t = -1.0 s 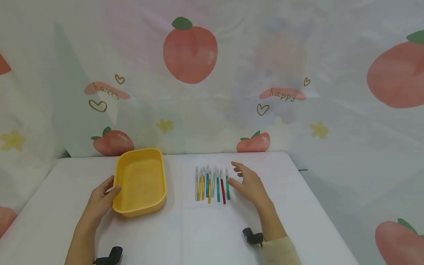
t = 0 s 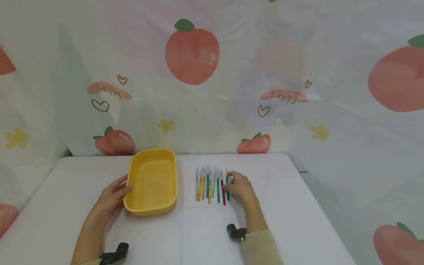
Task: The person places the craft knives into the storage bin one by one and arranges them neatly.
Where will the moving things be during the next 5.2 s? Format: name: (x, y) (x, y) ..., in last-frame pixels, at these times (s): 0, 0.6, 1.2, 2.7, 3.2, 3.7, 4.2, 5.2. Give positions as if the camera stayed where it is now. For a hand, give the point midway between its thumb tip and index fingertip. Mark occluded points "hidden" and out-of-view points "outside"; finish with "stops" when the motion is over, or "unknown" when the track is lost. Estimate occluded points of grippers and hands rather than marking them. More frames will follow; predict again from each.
green craft knife: (228, 185) (228, 188) (221, 181) (186, 173) (173, 171) (160, 174) (153, 178) (147, 184)
right hand: (234, 180) (234, 183) (227, 176) (193, 170) (180, 170) (168, 173) (161, 176) (155, 183)

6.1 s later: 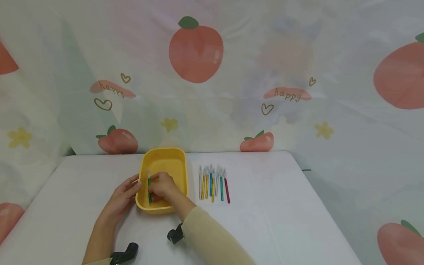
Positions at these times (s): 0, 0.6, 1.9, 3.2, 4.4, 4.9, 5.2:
right hand: (157, 185) (157, 185) (171, 170) (227, 178) (233, 182) stops

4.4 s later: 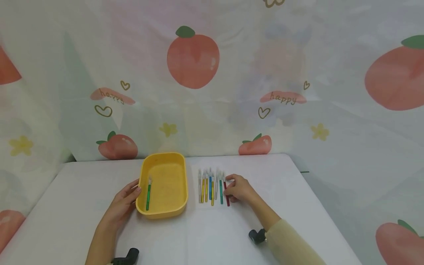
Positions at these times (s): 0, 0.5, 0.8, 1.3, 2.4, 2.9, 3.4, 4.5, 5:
red craft knife: (227, 189) (226, 189) (228, 189) (219, 187) (181, 180) (166, 182) (158, 185) (157, 193) (155, 194)
right hand: (232, 185) (232, 185) (232, 183) (225, 181) (188, 176) (172, 179) (165, 182) (163, 189) (162, 190)

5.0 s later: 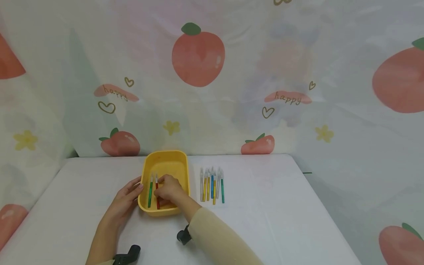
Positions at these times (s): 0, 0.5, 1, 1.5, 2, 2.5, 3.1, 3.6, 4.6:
right hand: (165, 188) (165, 188) (166, 186) (171, 178) (183, 174) (203, 172) (217, 175) (226, 177) (229, 182)

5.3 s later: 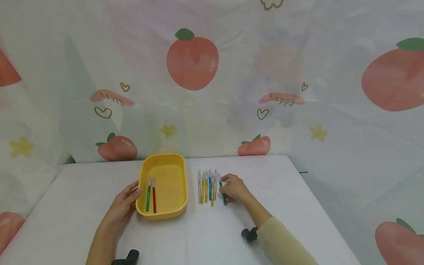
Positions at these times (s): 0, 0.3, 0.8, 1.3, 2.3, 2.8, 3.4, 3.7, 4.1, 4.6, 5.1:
teal-green craft knife: (223, 189) (222, 189) (224, 188) (220, 182) (185, 183) (172, 183) (162, 189) (159, 192) (159, 194) (159, 196) (153, 196)
right hand: (229, 185) (227, 186) (230, 183) (227, 180) (192, 182) (178, 183) (168, 187) (165, 190) (165, 193) (166, 196) (162, 196)

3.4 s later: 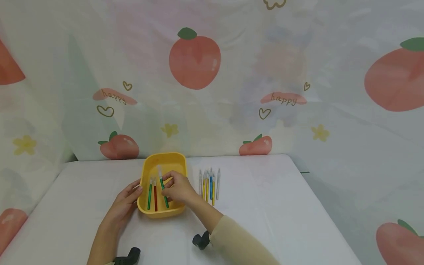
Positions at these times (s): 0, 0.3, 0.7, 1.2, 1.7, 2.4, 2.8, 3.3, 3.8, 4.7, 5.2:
teal-green craft knife: (164, 188) (160, 191) (160, 193) (160, 195) (154, 195) stops
right hand: (170, 186) (167, 189) (167, 192) (167, 195) (163, 195) (167, 187) (181, 177) (198, 176) (218, 174) (226, 179) (224, 180)

